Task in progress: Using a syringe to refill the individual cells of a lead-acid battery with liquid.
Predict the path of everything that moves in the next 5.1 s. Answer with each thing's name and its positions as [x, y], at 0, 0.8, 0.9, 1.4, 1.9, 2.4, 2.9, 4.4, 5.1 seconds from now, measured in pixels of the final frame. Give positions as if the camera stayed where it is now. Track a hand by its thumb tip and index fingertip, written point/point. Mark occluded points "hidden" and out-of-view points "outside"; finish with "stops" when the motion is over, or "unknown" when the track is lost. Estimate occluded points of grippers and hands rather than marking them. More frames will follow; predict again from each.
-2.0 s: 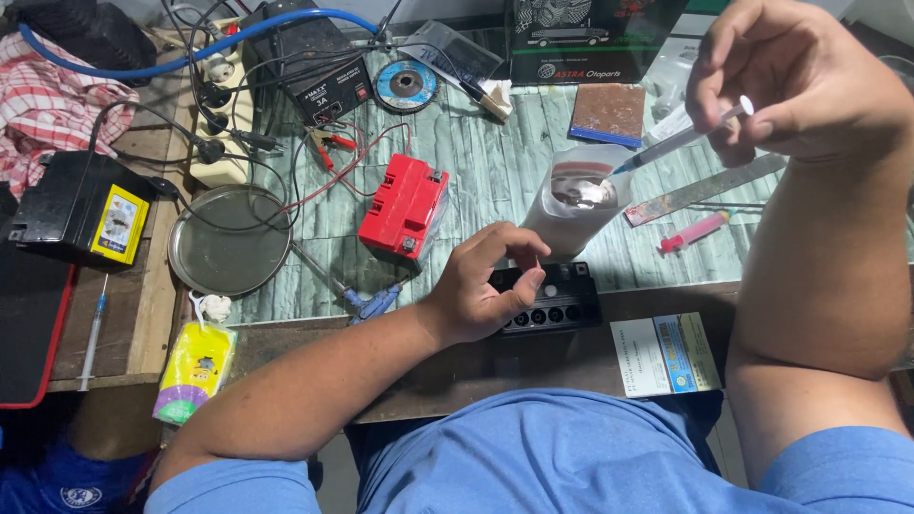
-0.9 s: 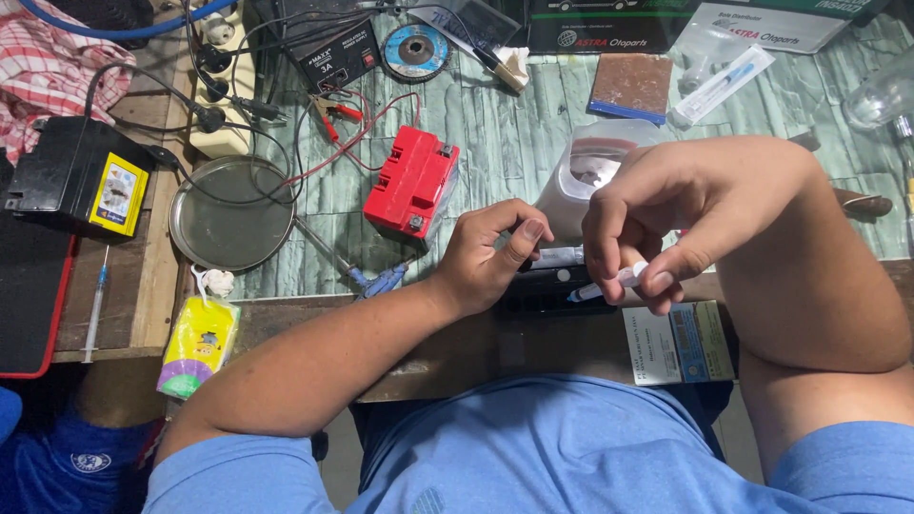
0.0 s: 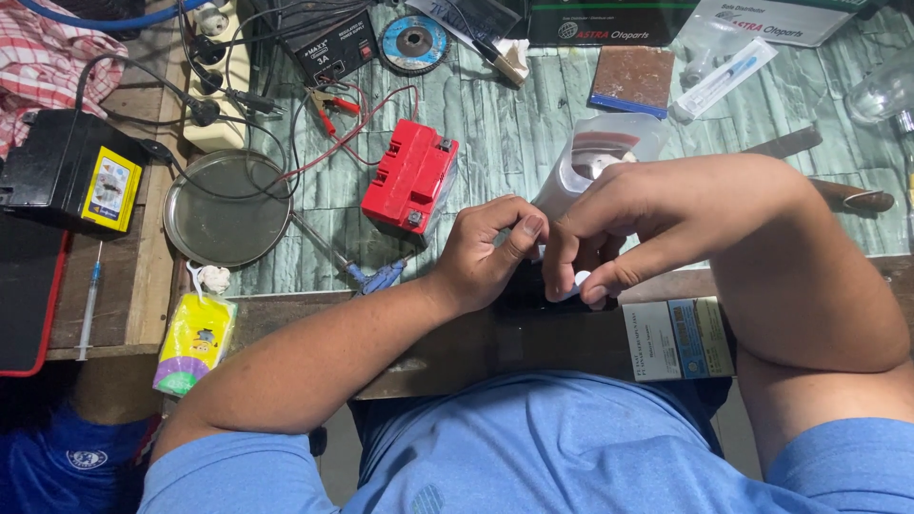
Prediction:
left hand: [535, 220]/[542, 243] [573, 297]/[566, 284] [577, 297]/[568, 287] [568, 299]/[563, 286] [570, 289]/[585, 278] [575, 297]/[589, 280] [574, 293]/[590, 270] [577, 299]/[591, 281] [578, 299]/[596, 275]
right hand: [592, 298]/[564, 298] [577, 300]/[557, 293] [573, 299]/[557, 291] [581, 313]/[559, 290] [597, 290]/[558, 275] [586, 295]/[553, 277] [606, 286]/[545, 259] [628, 281]/[568, 277] [627, 283]/[582, 262]

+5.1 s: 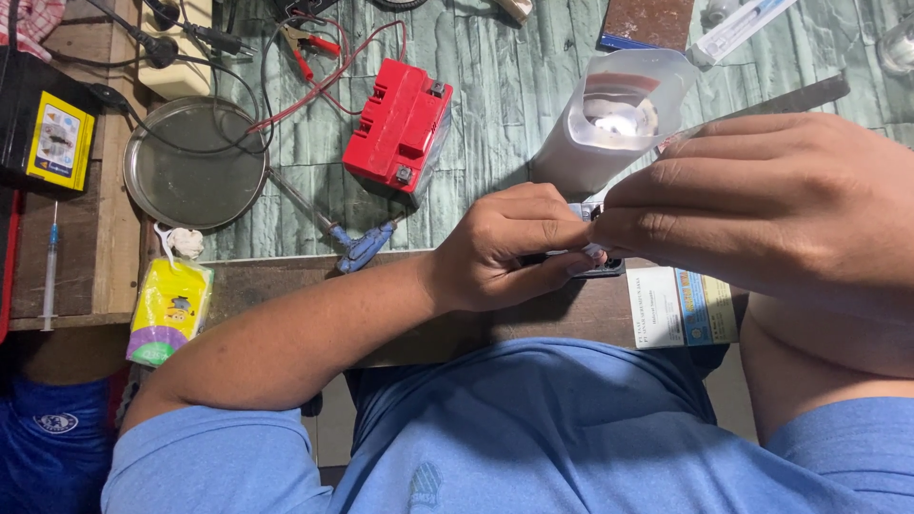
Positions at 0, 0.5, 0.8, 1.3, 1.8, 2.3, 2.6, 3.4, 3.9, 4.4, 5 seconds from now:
clear syringe with blue needle hub: [594, 253] [598, 247] [602, 245] [607, 240] [606, 238] [606, 242] [602, 243] [605, 242] [594, 246] [591, 252] [588, 256]
left hand: [584, 265]/[604, 237] [582, 264]/[603, 235] [585, 263]/[608, 232] [588, 264]/[613, 233] [582, 263]/[606, 232] [571, 259]/[592, 245] [574, 255]/[591, 246] [576, 255]/[589, 252] [527, 210]/[531, 214] stops
right hand: [647, 247]/[594, 223] [638, 236]/[604, 221] [633, 234]/[611, 218] [642, 253]/[629, 215] [637, 237]/[624, 210] [634, 239]/[623, 218] [638, 243]/[626, 215] [644, 243]/[634, 218] [641, 222]/[577, 220] [618, 237]/[555, 260] [603, 246]/[551, 264]

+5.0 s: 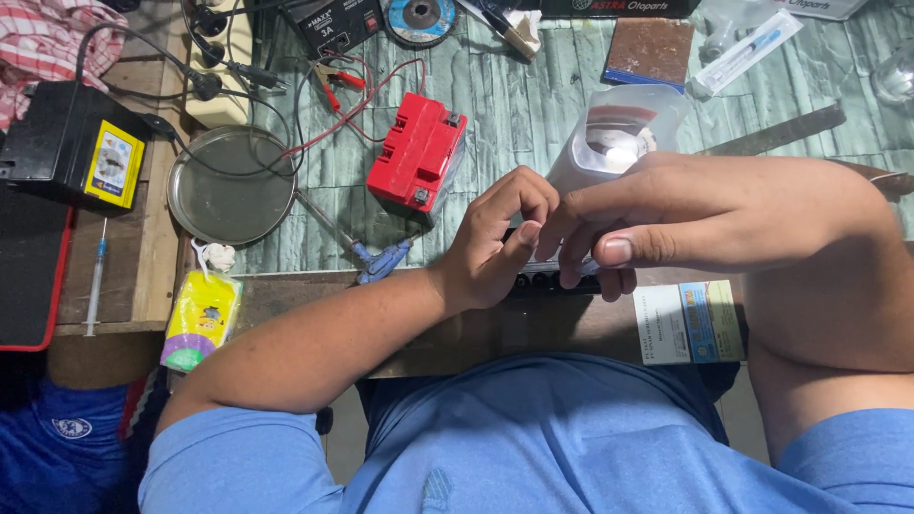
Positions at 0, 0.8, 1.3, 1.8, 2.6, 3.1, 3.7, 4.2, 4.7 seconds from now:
clear syringe with blue needle hub: [587, 267] [811, 121] [761, 54] [735, 65] [725, 71] [743, 90] [617, 233] [591, 253] [567, 270]
right hand: [599, 256]/[555, 276] outside/[830, 45] outside/[790, 8] [860, 7]/[776, 23] [797, 27]/outside [807, 100]/[801, 54] [664, 257]/[645, 234] [609, 275]/[581, 268] [590, 279]/[563, 271]

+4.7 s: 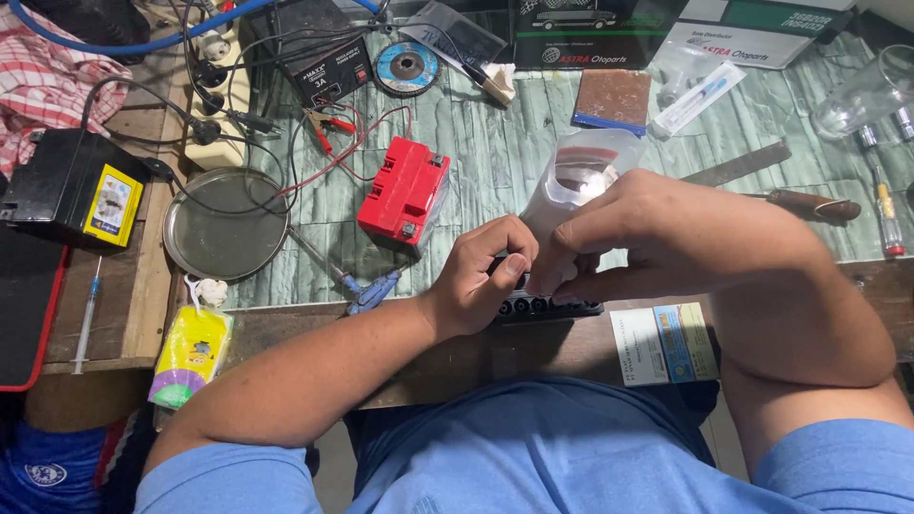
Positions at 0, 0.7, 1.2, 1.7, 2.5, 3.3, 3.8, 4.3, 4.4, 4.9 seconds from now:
clear syringe with blue needle hub: [543, 296] [547, 285] [544, 290] [549, 286] [557, 286] [558, 285] hidden hidden hidden hidden
left hand: [522, 255]/[523, 270] [525, 256]/[533, 277] [525, 272]/[530, 280] [535, 298]/[545, 280] [549, 301]/[565, 278] [549, 296]/[567, 281] [557, 300]/[565, 279] [556, 295]/[567, 279] [556, 297]/[568, 276] [550, 289]/[566, 270]
right hand: [564, 303]/[538, 296] [558, 296]/[529, 296] [552, 298]/[525, 298] [556, 298]/[541, 283] [570, 300]/[552, 291] [577, 297]/[552, 284] [576, 294]/[536, 280] [572, 294]/[529, 276] stops

